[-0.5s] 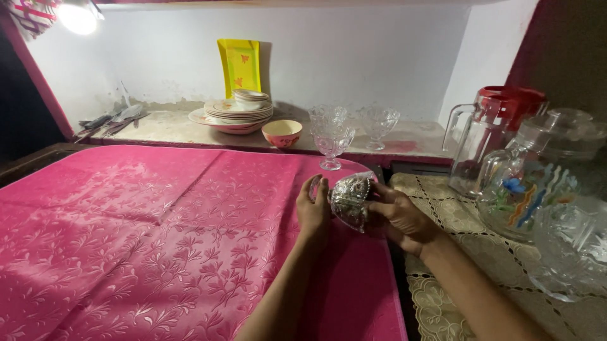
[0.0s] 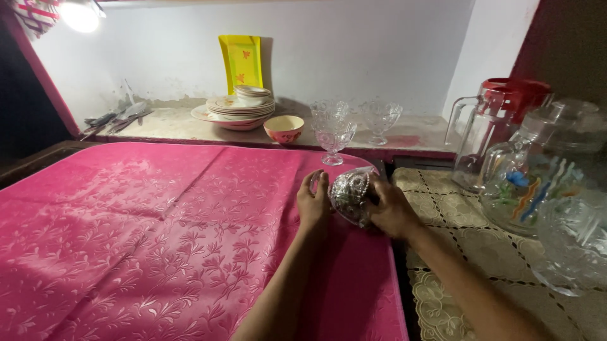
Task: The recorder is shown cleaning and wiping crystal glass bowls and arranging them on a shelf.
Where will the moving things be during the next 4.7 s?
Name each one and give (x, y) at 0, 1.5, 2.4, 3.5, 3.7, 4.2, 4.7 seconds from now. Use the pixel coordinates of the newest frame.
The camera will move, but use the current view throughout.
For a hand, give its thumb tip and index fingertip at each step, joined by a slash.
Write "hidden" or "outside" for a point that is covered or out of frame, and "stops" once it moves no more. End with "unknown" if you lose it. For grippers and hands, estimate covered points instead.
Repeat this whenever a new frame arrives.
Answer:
footed crystal glass bowl: (347, 196) (344, 186) (351, 183) (360, 192) (357, 191) (358, 200) (352, 182)
olive green cloth: (358, 197) (358, 187) (360, 184) (377, 192) (368, 193) (372, 201) (394, 174)
left hand: (323, 175)/(320, 171) (306, 162)/(315, 177) (331, 175)/(331, 176) (347, 198)/(337, 183) (350, 205)/(339, 180) (351, 218)/(346, 184) (353, 208)/(331, 173)
right hand: (356, 202)/(355, 184) (359, 189)/(353, 181) (350, 200)/(347, 182) (393, 150)/(366, 170) (372, 169)/(368, 167) (379, 159)/(358, 181) (418, 157)/(404, 156)

